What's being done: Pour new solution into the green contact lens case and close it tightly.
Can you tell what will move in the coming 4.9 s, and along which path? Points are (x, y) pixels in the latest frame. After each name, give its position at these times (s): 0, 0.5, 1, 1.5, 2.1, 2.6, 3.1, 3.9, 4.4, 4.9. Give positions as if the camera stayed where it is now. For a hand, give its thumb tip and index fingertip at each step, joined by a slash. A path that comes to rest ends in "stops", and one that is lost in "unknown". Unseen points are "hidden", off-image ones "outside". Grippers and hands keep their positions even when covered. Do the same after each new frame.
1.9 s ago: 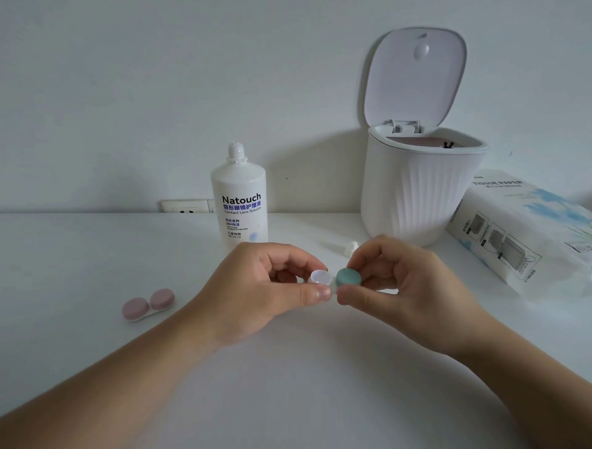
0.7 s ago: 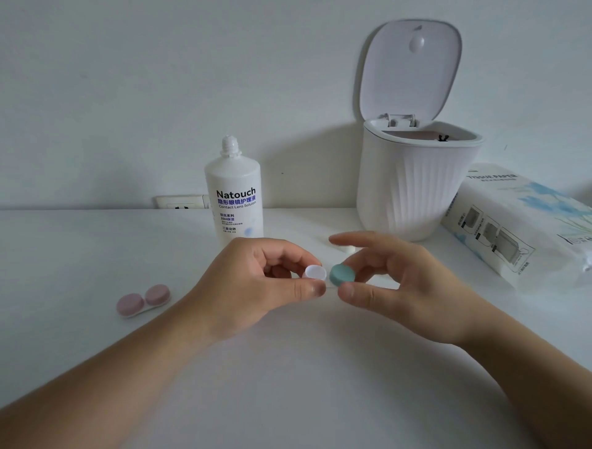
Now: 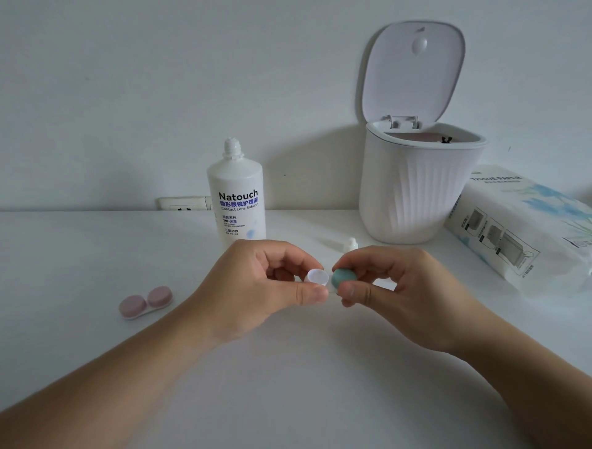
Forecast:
green contact lens case: (330, 281) (347, 266) (347, 268) (344, 272) (337, 279) (337, 280) (334, 283) (334, 286) (329, 294) (328, 306)
green lens case lid: (344, 278) (362, 262) (360, 266) (358, 268) (351, 276) (351, 275) (348, 278) (348, 281) (344, 289) (342, 301)
green lens case lid: hidden (310, 279) (313, 280) (306, 245) (325, 271) (326, 274) (322, 276) (322, 282) (318, 290) (316, 303)
left hand: (327, 294)/(322, 274) (314, 281)/(313, 243) (313, 280)/(322, 273) (318, 257)/(304, 241) (331, 285)/(323, 249) (320, 283)/(326, 259) (335, 292)/(322, 244) (325, 298)/(333, 271) (334, 310)/(317, 291) (329, 317)/(326, 298)
right hand: (337, 285)/(334, 274) (356, 268)/(355, 267) (354, 273)/(354, 270) (349, 275)/(348, 271) (346, 278)/(337, 271) (347, 280)/(339, 273) (340, 285)/(339, 281) (340, 288)/(339, 282) (337, 298)/(335, 292) (338, 309)/(335, 304)

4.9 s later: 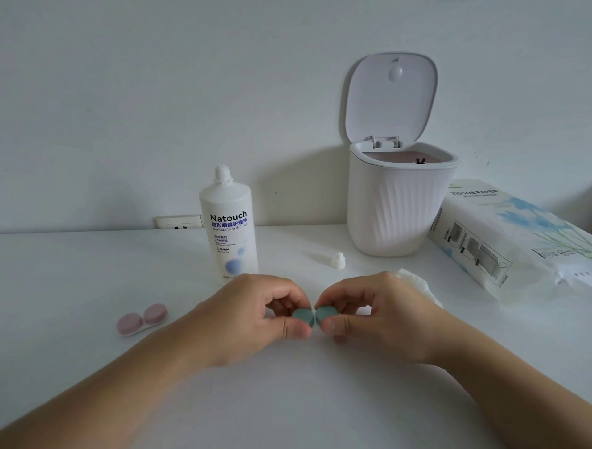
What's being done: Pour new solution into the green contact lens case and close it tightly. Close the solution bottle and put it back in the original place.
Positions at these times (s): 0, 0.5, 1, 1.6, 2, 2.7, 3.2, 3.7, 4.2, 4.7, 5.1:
white Natouch solution bottle: (229, 228) (229, 228) (229, 228) (226, 229) (236, 230) (212, 326) (193, 381) (186, 441) (228, 346) (250, 324) (271, 232)
small white bottle cap: (339, 261) (339, 261) (339, 261) (334, 260) (323, 206) (325, 277) (314, 332) (311, 406) (330, 325) (311, 209) (300, 144)
left hand: (313, 330)/(312, 312) (311, 333)/(306, 314) (269, 256)/(264, 256) (252, 243)/(226, 219) (255, 248)/(228, 209) (203, 400)/(217, 279) outside/(199, 330) outside/(195, 360) (216, 394)/(217, 290) (243, 358)/(240, 272) (287, 251)/(266, 212)
right hand: (322, 322)/(319, 317) (315, 333)/(313, 316) (338, 275)/(339, 261) (329, 259)/(335, 263) (318, 205)/(316, 203) (326, 292)/(312, 266) (310, 329)/(297, 310) (289, 319)/(377, 379) (306, 261)/(371, 360) (328, 251)/(364, 313) (312, 252)/(302, 232)

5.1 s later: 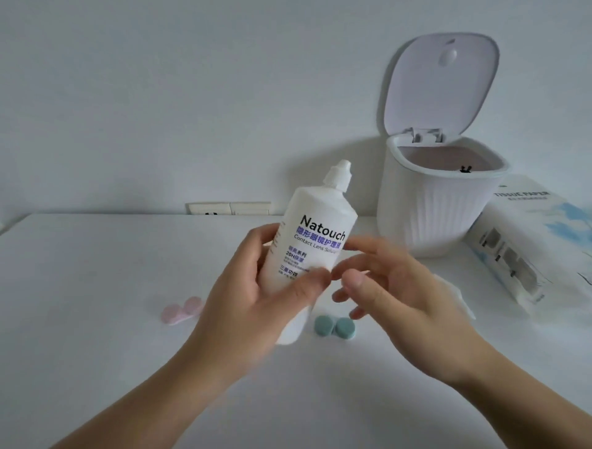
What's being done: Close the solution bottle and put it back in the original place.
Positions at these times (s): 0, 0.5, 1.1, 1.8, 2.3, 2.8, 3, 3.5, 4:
white Natouch solution bottle: (307, 257) (542, 130) hidden hidden hidden hidden hidden hidden hidden
small white bottle cap: (341, 171) (511, 22) hidden hidden hidden hidden hidden hidden hidden
left hand: (323, 279)/(301, 232) (533, 152)/(511, 117) unknown
right hand: (347, 281)/(335, 247) (551, 146)/(502, 135) unknown

